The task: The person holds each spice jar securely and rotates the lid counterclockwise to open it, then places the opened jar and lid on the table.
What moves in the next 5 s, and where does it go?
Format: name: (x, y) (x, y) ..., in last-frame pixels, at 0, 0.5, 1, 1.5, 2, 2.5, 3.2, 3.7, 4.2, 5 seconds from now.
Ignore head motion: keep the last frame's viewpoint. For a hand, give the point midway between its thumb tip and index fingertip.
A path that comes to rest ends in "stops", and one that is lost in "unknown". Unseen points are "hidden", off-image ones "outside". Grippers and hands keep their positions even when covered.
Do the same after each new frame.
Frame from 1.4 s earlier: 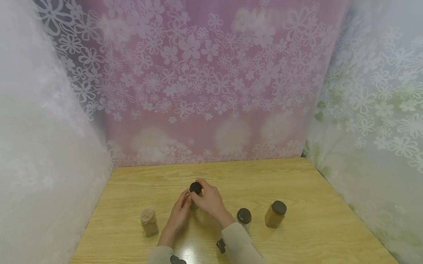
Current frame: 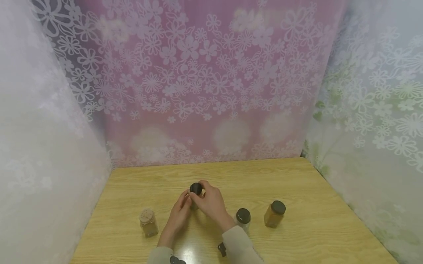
small black jar lid with white liner: (196, 188) (198, 190) (199, 193) (199, 200) (199, 211) (199, 219) (198, 223) (198, 228) stops
left hand: (195, 193) (195, 193) (196, 193) (195, 192) (195, 192) (195, 192) (194, 192) (194, 192) (182, 190) (202, 196)
right hand: (198, 188) (200, 190) (202, 194) (200, 199) (201, 211) (203, 218) (202, 223) (202, 229) (204, 230) (212, 204)

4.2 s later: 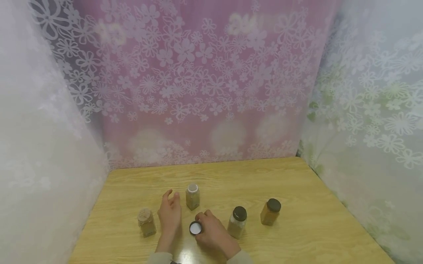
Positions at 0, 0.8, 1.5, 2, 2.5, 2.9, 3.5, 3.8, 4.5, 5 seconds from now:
left hand: (179, 190) (200, 195) (229, 209) (235, 215) (237, 216) (238, 216) stops
right hand: (201, 228) (209, 202) (237, 196) (240, 202) (241, 209) stops

